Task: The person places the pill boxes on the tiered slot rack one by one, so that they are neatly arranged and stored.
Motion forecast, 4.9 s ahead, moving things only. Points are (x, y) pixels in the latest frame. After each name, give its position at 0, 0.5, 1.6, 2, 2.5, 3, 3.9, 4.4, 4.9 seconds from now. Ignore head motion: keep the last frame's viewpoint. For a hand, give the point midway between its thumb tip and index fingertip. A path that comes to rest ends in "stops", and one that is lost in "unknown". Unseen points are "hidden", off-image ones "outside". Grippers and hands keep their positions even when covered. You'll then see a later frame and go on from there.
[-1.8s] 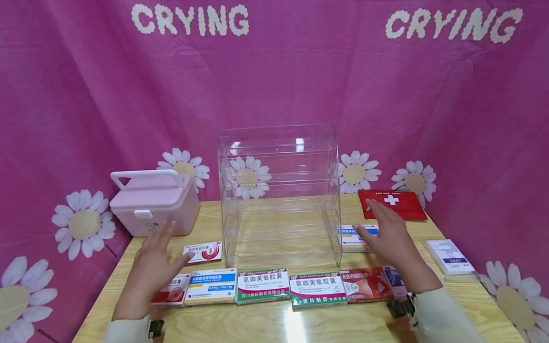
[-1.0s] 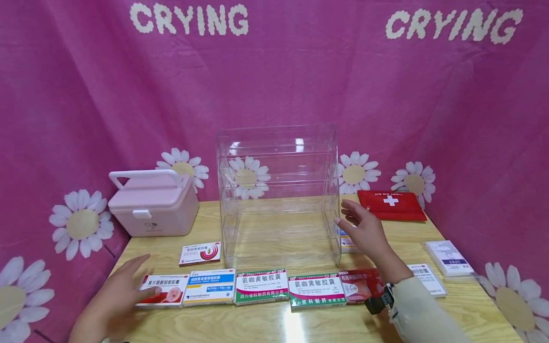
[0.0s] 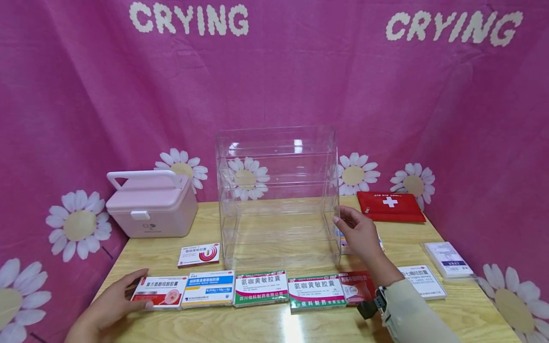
red and white pill box: (159, 292) (156, 290) (153, 270) (170, 233) (220, 182) (258, 140) (284, 130) (297, 129) (304, 134)
left hand: (160, 280) (156, 283) (143, 263) (157, 232) (204, 183) (241, 141) (268, 126) (280, 125) (289, 128)

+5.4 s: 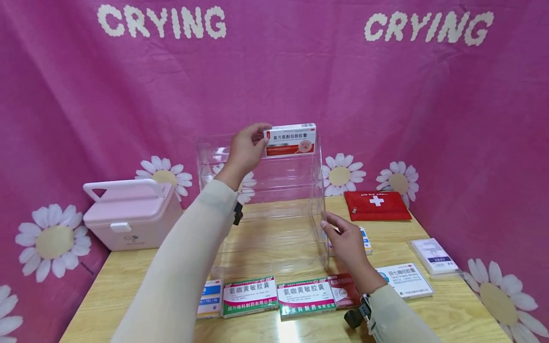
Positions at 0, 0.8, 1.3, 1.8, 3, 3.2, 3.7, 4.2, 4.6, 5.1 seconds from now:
white pill box with red swirl: (181, 271) (181, 271) (181, 271) (180, 266) (179, 266) (177, 265) (157, 241) (171, 192) (198, 146) (222, 128)
left hand: (273, 136) (234, 159) (183, 238) (180, 260) (177, 259) (172, 257) (154, 238) (164, 188) (189, 144) (212, 126)

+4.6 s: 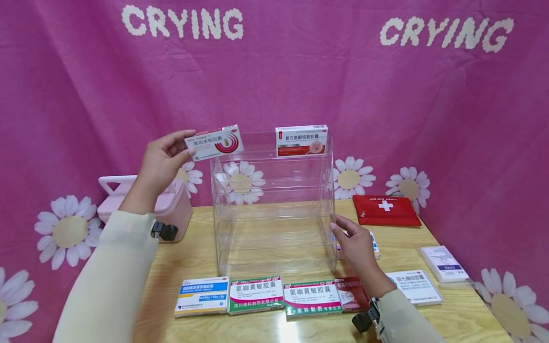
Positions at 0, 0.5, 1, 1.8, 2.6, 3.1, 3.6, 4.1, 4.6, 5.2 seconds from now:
white pill box with red swirl: (214, 143) (237, 126) (248, 131) (245, 143) stops
left hand: (203, 142) (226, 124) (236, 127) (234, 136) (226, 131) (203, 153) (207, 222) (201, 270) (201, 288) (198, 293)

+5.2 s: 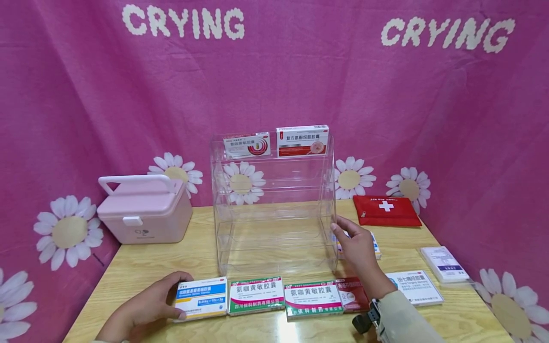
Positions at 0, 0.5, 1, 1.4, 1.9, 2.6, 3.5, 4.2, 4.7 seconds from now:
blue, white and yellow pill box: (201, 298) (194, 294) (186, 285) (192, 243) (239, 182) (252, 160) (248, 171) stops
left hand: (199, 294) (185, 282) (176, 270) (178, 235) (220, 180) (239, 154) (234, 157) (220, 173) (221, 210)

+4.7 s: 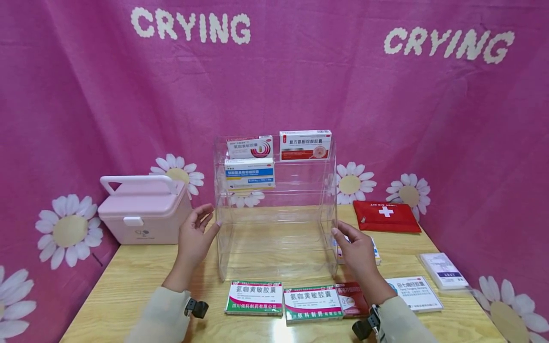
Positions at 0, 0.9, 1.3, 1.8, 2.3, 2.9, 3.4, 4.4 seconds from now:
blue, white and yellow pill box: (376, 250) (376, 250) (376, 250) (376, 250) (376, 250) (358, 246) (363, 248) (325, 167)
left hand: (222, 212) (227, 220) stops
right hand: (335, 221) (334, 221) (335, 220) (340, 218) (362, 237) (361, 240) (374, 241) (352, 163)

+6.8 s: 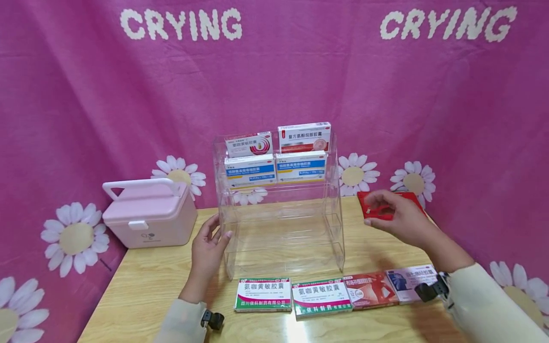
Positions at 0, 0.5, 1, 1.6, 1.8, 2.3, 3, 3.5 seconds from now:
white pill box with blue head picture: (414, 284) (414, 284) (419, 283) (414, 274) (414, 270) (414, 269) (376, 220) (299, 188)
right hand: (363, 210) (416, 268) (418, 276) (412, 267) (412, 264) (423, 259) (389, 208) (319, 182)

